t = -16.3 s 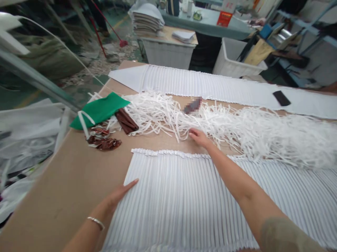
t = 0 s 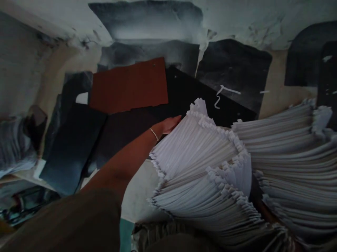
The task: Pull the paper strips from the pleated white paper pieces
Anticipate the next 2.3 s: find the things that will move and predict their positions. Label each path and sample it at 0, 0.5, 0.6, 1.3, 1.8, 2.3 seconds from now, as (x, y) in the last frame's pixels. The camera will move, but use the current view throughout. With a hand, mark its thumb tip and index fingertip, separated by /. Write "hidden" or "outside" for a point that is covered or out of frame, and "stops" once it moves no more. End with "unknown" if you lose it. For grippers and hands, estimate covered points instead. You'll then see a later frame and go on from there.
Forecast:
stack of pleated white paper pieces: hidden (197, 174) (196, 177) (193, 176) (189, 175) (193, 195)

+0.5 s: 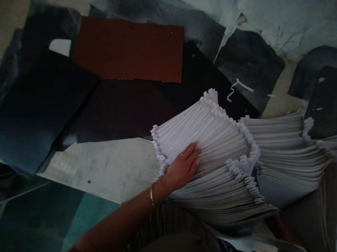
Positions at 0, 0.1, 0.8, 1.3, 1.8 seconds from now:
stack of pleated white paper pieces: (208, 157) (207, 161) (201, 160) (203, 157) (204, 176)
left hand: (198, 164)/(202, 152) (197, 165)/(200, 153) (191, 138)/(195, 129) (181, 170)/(187, 157) (191, 228)/(202, 215)

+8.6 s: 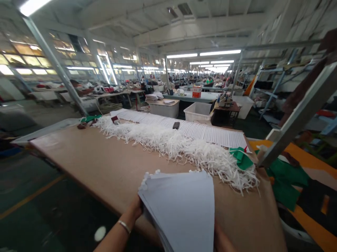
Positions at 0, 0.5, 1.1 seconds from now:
stack of pleated white paper pieces: (182, 210) (175, 199) (168, 188)

